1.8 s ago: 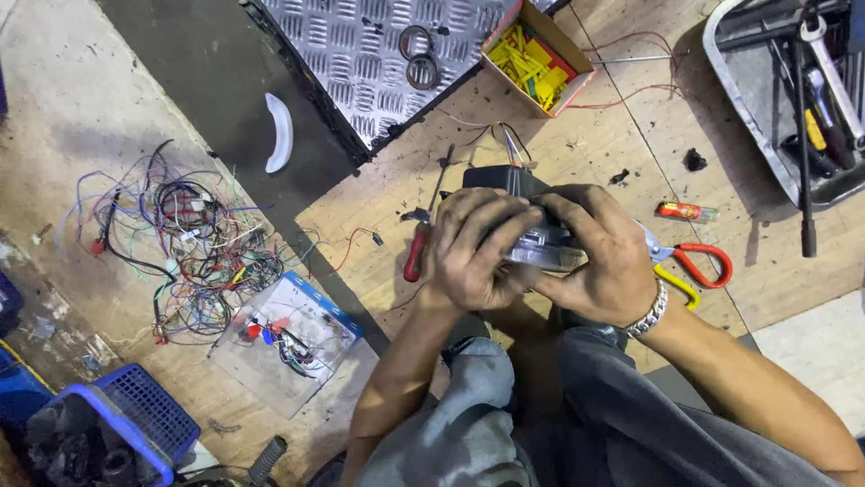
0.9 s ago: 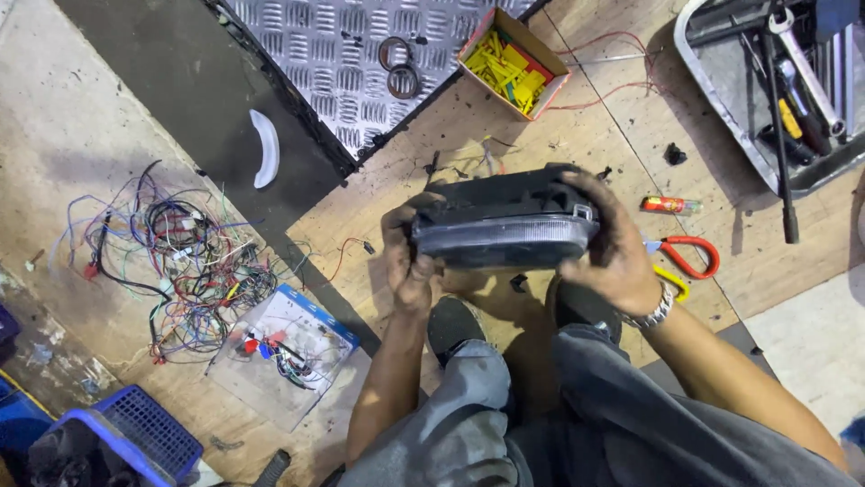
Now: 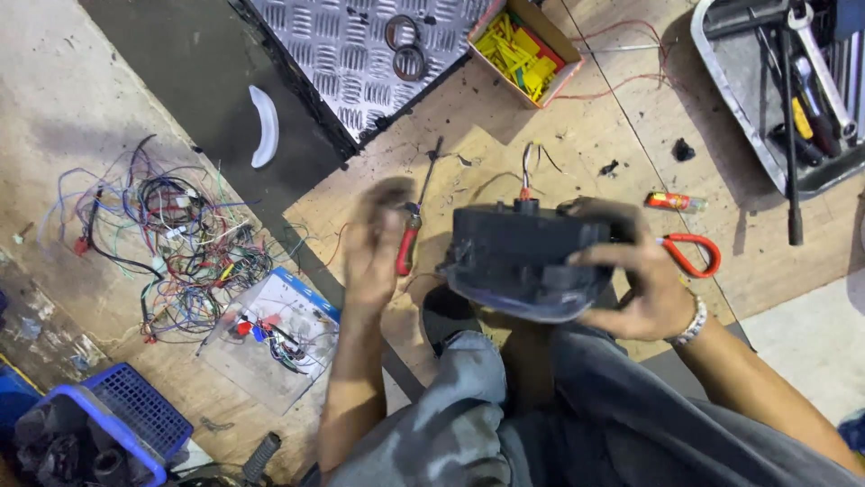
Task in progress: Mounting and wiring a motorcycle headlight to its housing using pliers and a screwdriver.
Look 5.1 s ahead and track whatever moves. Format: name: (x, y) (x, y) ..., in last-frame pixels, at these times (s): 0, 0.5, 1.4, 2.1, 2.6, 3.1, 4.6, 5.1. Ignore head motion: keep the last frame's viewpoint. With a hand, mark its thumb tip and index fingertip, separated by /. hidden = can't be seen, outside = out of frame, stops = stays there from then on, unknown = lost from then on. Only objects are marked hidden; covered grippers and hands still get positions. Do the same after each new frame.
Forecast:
black motorcycle headlight housing: (527, 257) (483, 234) (499, 234) stops
wire lead with yellow sleeve: (526, 176) (526, 176) (504, 174) (496, 198) (498, 203) (492, 216) (486, 225) (482, 230)
left hand: (398, 210)/(407, 182) (475, 251)/(448, 196) (515, 185)/(513, 191) (511, 227)/(505, 219) (519, 231)/(508, 222) (486, 218)/(485, 201) (500, 195)/(499, 182) (496, 206)/(502, 185)
right hand: (570, 314)/(572, 261) (534, 283)/(541, 215) (517, 158)/(511, 172) (511, 182)/(518, 203) (515, 193)/(515, 202) (513, 196)/(511, 205) (520, 208)/(513, 186) (512, 225)/(516, 233)

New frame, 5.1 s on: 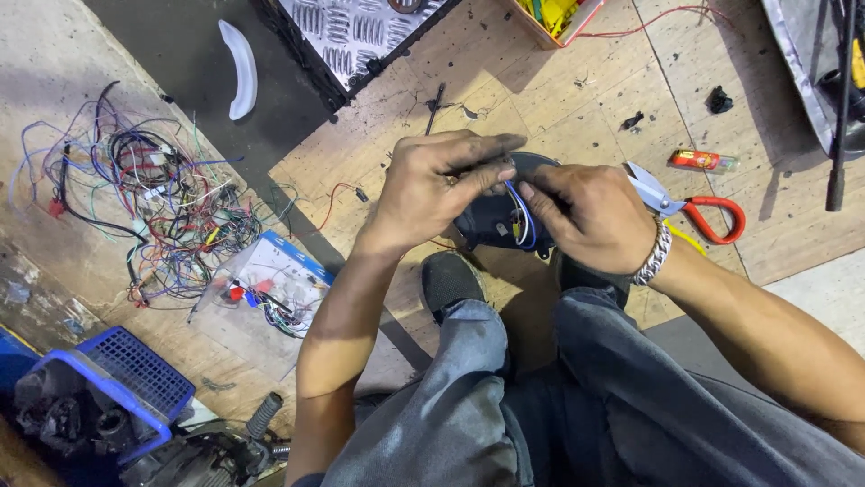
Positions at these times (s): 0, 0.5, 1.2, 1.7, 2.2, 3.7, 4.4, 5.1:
wire lead with yellow sleeve: (520, 216) (515, 222) (514, 208) (516, 201) stops
left hand: (512, 167)/(521, 141) (511, 171)/(515, 152) (510, 147)/(513, 131) (508, 224)/(496, 197) (516, 213)/(512, 205) (519, 228)/(509, 219) (509, 225)/(502, 221) (508, 229)/(500, 207)
right hand: (527, 189)/(531, 197) (525, 197)/(531, 203) (509, 179)/(514, 193) (519, 142)/(525, 164) (546, 125)/(541, 137) (570, 109)/(564, 125) (573, 111)/(566, 126) (566, 116)/(560, 129)

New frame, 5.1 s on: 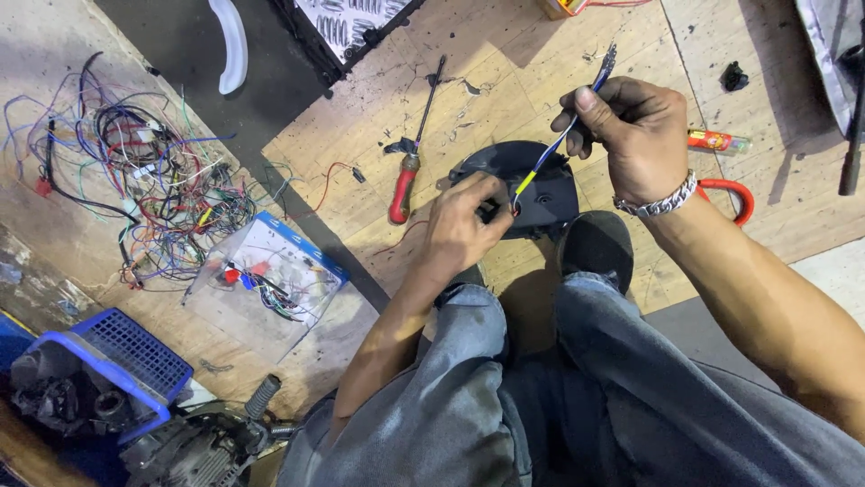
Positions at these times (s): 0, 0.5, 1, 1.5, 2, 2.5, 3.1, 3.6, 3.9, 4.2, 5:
wire lead with yellow sleeve: (526, 181) (527, 178) (489, 184) (478, 211) (480, 214) (487, 215) (486, 216) (483, 208) stops
left hand: (509, 211)/(502, 189) (528, 187)/(524, 175) (491, 187)/(485, 176) (469, 214)/(465, 209) (486, 220)/(475, 215) (488, 225)/(480, 223) (487, 229)/(479, 231) (473, 215)/(468, 212) (480, 212)/(476, 206) (475, 207)/(471, 210) (487, 223)/(486, 187)
right hand: (575, 91)/(568, 106) (564, 99)/(559, 114) (515, 214)/(552, 138) (508, 231)/(522, 205) (499, 221)/(503, 198) (516, 214)/(515, 211) (512, 207)/(509, 191) (502, 220)/(495, 202) (485, 215)/(479, 201) (488, 209)/(484, 201) (496, 206)/(494, 200)

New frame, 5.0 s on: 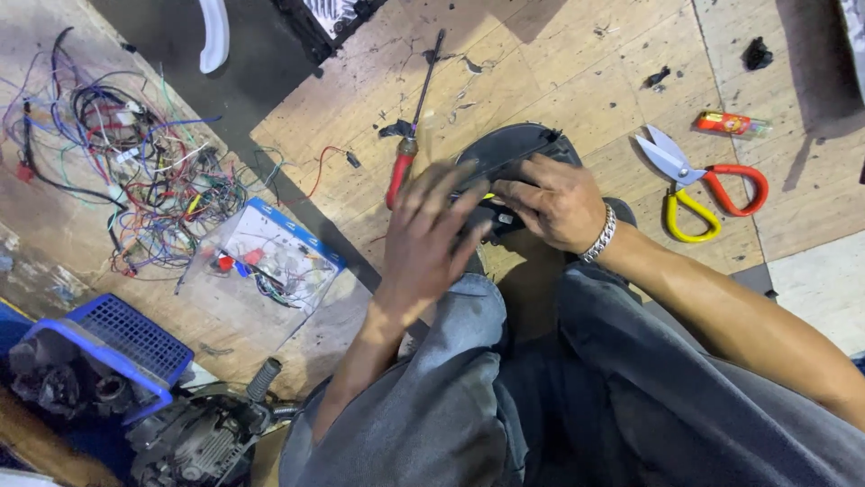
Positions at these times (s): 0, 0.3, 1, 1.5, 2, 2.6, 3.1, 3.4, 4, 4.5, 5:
black motorcycle headlight housing: (514, 176) (514, 176) (519, 180) (516, 122) (517, 114) stops
wire lead with yellow sleeve: (487, 196) (488, 194) (494, 194) (475, 137) (478, 132) (482, 139) (487, 145) stops
red lighter: (731, 123) (731, 123) (731, 123) (731, 123) (729, 118) (654, 127) (544, 155) (538, 150) (526, 150) (518, 157) (517, 161)
left hand: (490, 218)/(490, 180) (476, 207)/(479, 193) (484, 200)/(484, 194) (453, 151)/(457, 142) (458, 146)/(459, 140) (462, 159)/(466, 148) (470, 171)/(471, 167) (467, 175)/(466, 163) (467, 176)/(460, 168) stops
right hand: (500, 198)/(497, 191) (568, 179)/(568, 154) (529, 214)/(559, 130) (565, 136)/(572, 70) (719, 153)/(722, 120) (646, 137)/(638, 126) (518, 166)/(552, 157) (519, 168)/(550, 151) (511, 171)/(536, 150) (508, 180)/(530, 162) (507, 180)/(528, 161)

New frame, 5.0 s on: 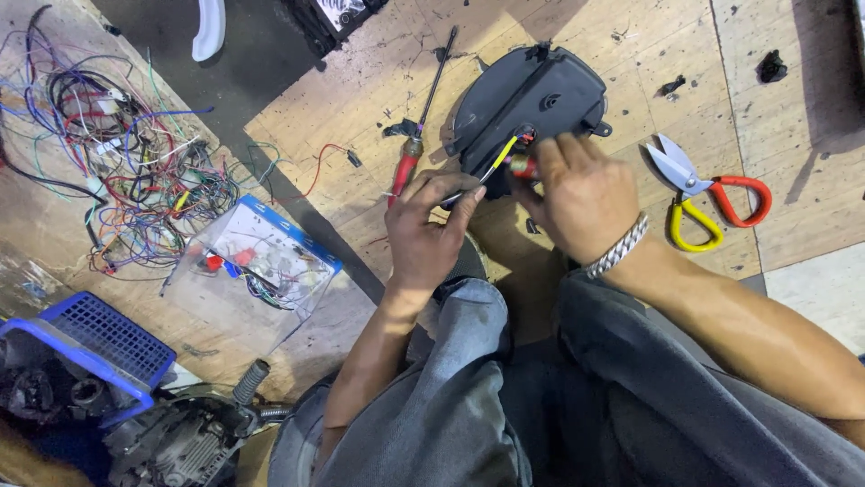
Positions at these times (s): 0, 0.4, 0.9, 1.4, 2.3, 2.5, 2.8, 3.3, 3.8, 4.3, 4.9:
red lighter: (530, 168) (527, 170) (521, 176) (639, 126) stops
small metal clip: (524, 161) (524, 161) (524, 161) (524, 161) (530, 168) (534, 168) (531, 166) (537, 168) (538, 171) (536, 169) (527, 169)
left hand: (481, 186)/(477, 180) (478, 192)/(480, 187) (472, 183)/(468, 176) (464, 170)/(465, 162) (511, 168)/(517, 158) (516, 168)/(516, 158) (436, 214)/(431, 223) (526, 175)/(530, 162) (523, 178)/(523, 164) (520, 170)/(525, 167) (487, 177)/(478, 172)
right hand: (517, 187)/(541, 168) (518, 192)/(540, 174) (518, 198)/(536, 176) (599, 123)/(641, 114) (531, 168)/(535, 159) (551, 165)/(548, 158) (547, 167)/(548, 157) (542, 170)/(549, 156) (543, 172)/(547, 161) (549, 172)/(543, 162) (549, 172)/(546, 155)

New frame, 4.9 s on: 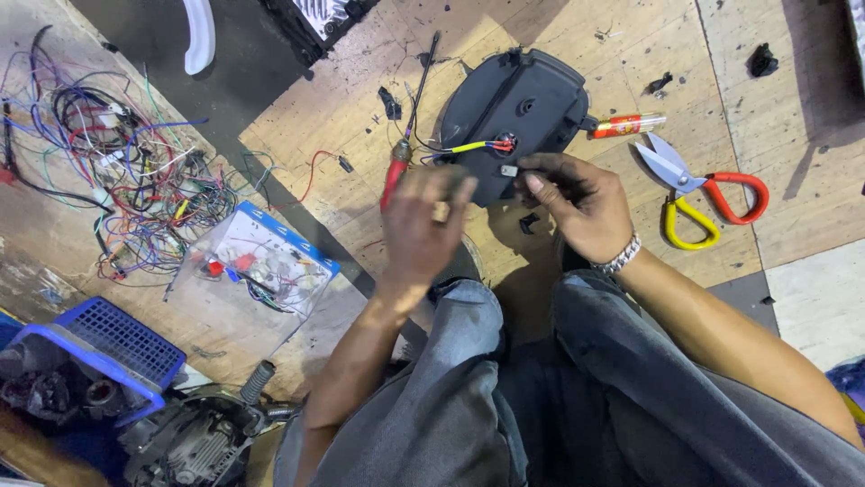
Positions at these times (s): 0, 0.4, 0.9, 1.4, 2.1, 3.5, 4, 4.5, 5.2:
black motorcycle headlight housing: (515, 122) (515, 122) (515, 122) (515, 122) (515, 122) (489, 147) (490, 146) (491, 145) (483, 144)
red-handled screwdriver: (401, 152) (383, 164) (369, 250) (414, 226) (504, 236) (526, 267) (514, 276) (485, 268) (502, 272)
left hand: (469, 179)/(460, 175) (377, 207)/(365, 217) (289, 308)/(239, 287) (352, 269)/(308, 249) (479, 308)/(513, 283) (509, 291)/(482, 267) (483, 323)/(466, 285) (438, 301)/(423, 279) (492, 284)/(439, 318)
right hand: (531, 173)/(528, 156) (504, 194)/(513, 157) (520, 172)/(531, 156) (521, 177)/(525, 168) (526, 181)/(530, 157) (479, 228)/(515, 138) (480, 227)/(514, 135) (477, 228)/(517, 135) (474, 228)/(508, 136)

